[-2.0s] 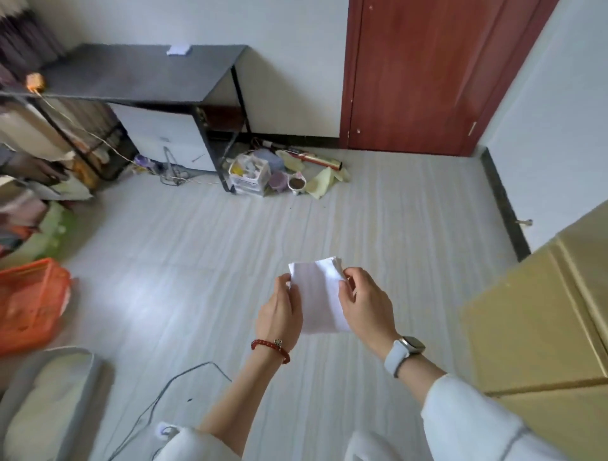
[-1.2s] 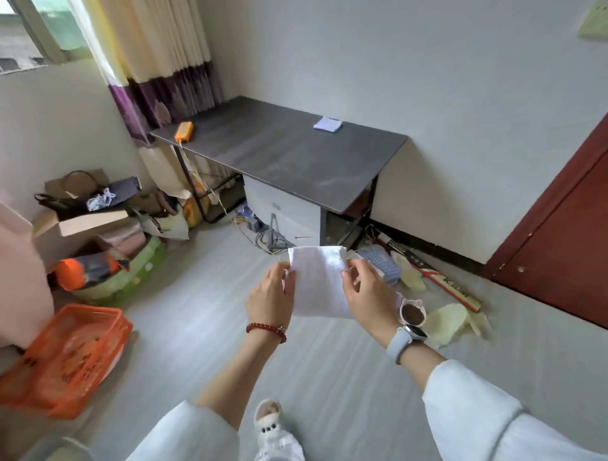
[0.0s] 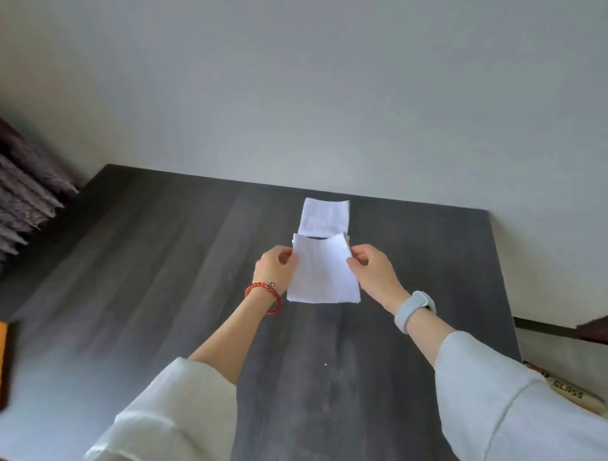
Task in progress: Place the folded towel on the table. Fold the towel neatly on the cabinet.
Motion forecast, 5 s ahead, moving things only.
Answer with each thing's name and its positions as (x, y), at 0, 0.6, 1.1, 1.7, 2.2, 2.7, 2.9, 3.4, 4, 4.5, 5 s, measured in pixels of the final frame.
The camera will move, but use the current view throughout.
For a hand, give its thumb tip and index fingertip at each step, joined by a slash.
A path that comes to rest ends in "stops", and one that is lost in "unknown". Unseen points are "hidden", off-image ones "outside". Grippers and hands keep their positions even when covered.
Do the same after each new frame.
small white towel: (323, 270) (324, 215) (323, 219) (329, 218) (329, 218) hidden hidden hidden hidden hidden hidden
left hand: (294, 254)/(295, 251) (303, 203)/(304, 203) (306, 211)/(306, 199) (322, 201)/(320, 182) outside unknown
right hand: (350, 257)/(346, 254) (346, 208)/(344, 206) (348, 223)/(348, 203) (361, 213)/(365, 197) outside unknown

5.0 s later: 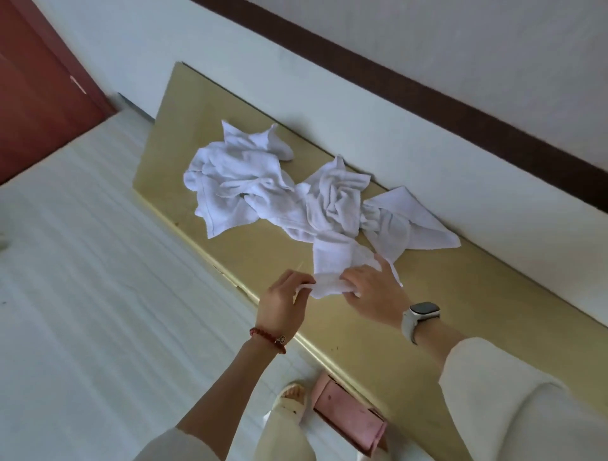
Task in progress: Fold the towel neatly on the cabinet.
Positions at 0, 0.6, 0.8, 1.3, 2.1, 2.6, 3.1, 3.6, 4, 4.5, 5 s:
small white towel: (342, 263) (460, 348) (464, 300) (475, 326) (470, 388) (456, 377) (454, 377) (454, 377) (449, 371) (456, 372) (451, 369)
left hand: (304, 285)/(311, 284) (370, 293)/(369, 284) (374, 229)/(360, 227) (384, 366)/(385, 361) (405, 357)/(407, 359) (387, 335)/(384, 333) (418, 340)/(413, 335) (422, 336)/(421, 339) (415, 330)/(420, 336) (420, 347)/(419, 333) (428, 363)/(413, 339)
right hand: (347, 285)/(343, 285) (521, 290)/(511, 286) (551, 224)/(537, 223) (564, 339)/(556, 335) (538, 365)/(525, 357) (515, 347)/(505, 344) (483, 345)/(471, 341) (470, 342)/(462, 346) (460, 337)/(457, 338) (471, 353)/(459, 339) (472, 357)/(459, 336)

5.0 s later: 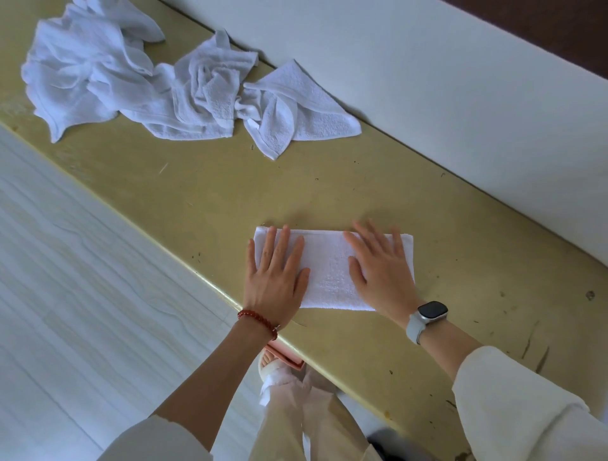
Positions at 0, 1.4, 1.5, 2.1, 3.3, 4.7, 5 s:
small white towel: (330, 269) (289, 262) (290, 262) (290, 265) (289, 266) (289, 243) (288, 240)
left hand: (303, 265)/(295, 242) (283, 335)/(299, 329) (284, 338)/(297, 327) (261, 330)/(281, 334) (260, 339)/(269, 346) (243, 219)/(250, 209) (244, 211)/(248, 207)
right hand: (353, 254)/(347, 235) (357, 319)/(342, 317) (356, 324)/(342, 319) (364, 321)/(346, 327) (349, 324)/(350, 326) (324, 201)/(314, 197) (313, 194)/(306, 194)

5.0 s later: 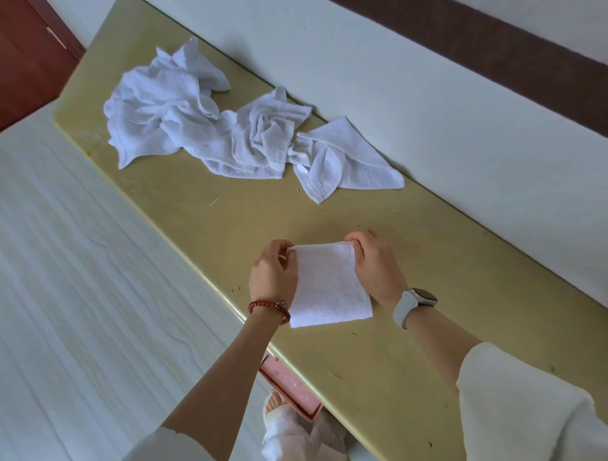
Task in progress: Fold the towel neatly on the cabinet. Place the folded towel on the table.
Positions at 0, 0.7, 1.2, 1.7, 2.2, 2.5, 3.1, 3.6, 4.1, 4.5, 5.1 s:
small white towel: (328, 283) (331, 282) (334, 285) (332, 283) (330, 283) (330, 285) (333, 283) (327, 283) (203, 317) outside outside
left hand: (288, 250)/(291, 246) (292, 251)/(295, 249) (291, 253)/(296, 251) (291, 253)/(295, 250) (311, 288)/(316, 270) (321, 294)/(311, 270) (321, 288)/(310, 263) (308, 285)/(299, 260) (189, 301)/(215, 300) outside outside
right hand: (356, 240)/(349, 239) (359, 245)/(349, 239) (355, 245)/(351, 247) (354, 237)/(351, 237) (348, 270)/(343, 253) (338, 278)/(333, 251) (363, 260)/(367, 266) (352, 257)/(363, 266) (234, 263)/(231, 272) outside outside

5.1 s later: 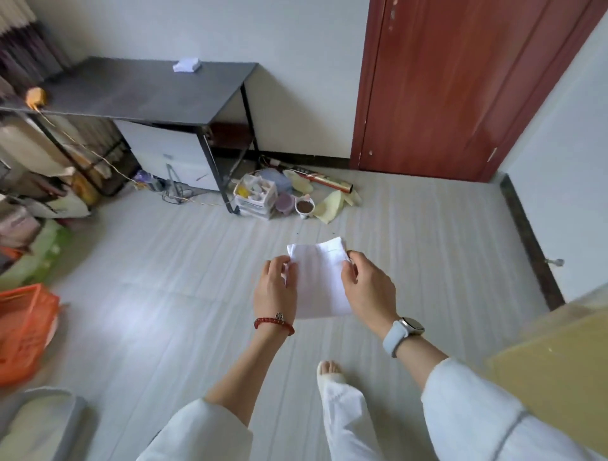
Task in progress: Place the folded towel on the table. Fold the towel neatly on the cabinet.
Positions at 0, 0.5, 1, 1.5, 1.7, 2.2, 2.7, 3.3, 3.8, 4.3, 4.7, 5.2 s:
small white towel: (319, 278) (204, 144) (141, 93) (160, 65) (175, 53) (206, 59) (207, 60) (196, 40) hidden hidden hidden hidden
left hand: (288, 264)/(289, 261) (180, 141)/(182, 141) (128, 93)/(130, 93) (155, 66)/(158, 68) (174, 56)/(177, 58) (206, 61)/(208, 66) (209, 68)/(211, 65) (215, 39)/(219, 39) (280, 68)/(293, 71) (453, 216)/(473, 230) outside outside
right hand: (349, 259)/(347, 258) (219, 136)/(222, 137) (154, 88)/(156, 90) (176, 69)/(176, 71) (193, 61)/(193, 61) (223, 65)/(224, 67) (218, 70)/(226, 68) (228, 44)/(230, 46) (274, 94)/(283, 98) (428, 291)/(442, 291) outside outside

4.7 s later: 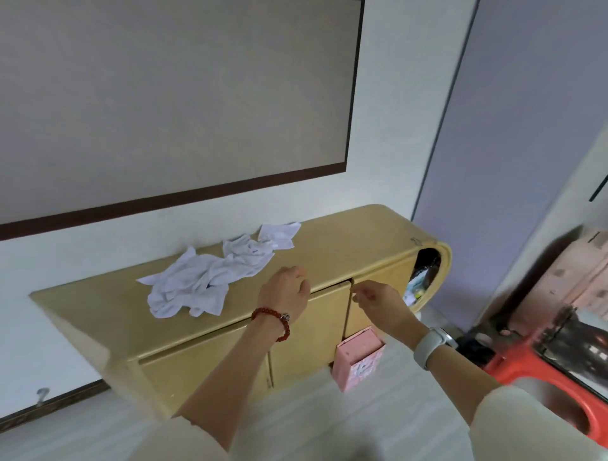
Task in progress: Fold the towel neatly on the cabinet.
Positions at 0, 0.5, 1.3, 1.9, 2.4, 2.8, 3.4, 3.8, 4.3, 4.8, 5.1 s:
small white towel: (278, 235) (278, 235) (279, 232) (336, 207) (317, 187) (313, 197) (303, 185) (328, 241) (337, 248) (330, 257) (329, 258)
left hand: (305, 280)/(306, 278) (303, 254)/(300, 252) (298, 269)/(285, 263) (322, 199)/(315, 200) (319, 189)/(310, 203) (302, 197)/(298, 198) (295, 187)/(290, 194) (345, 264)/(344, 262) (326, 263)/(325, 261) (305, 265)/(302, 266) (305, 267)/(299, 269)
right hand: (359, 293)/(349, 292) (335, 244)/(329, 246) (289, 240)/(289, 241) (321, 179)/(318, 183) (316, 161)/(313, 163) (310, 166)/(306, 167) (314, 166)/(310, 166) (352, 226)/(350, 229) (339, 226)/(337, 228) (328, 232)/(324, 235) (326, 234)/(323, 235)

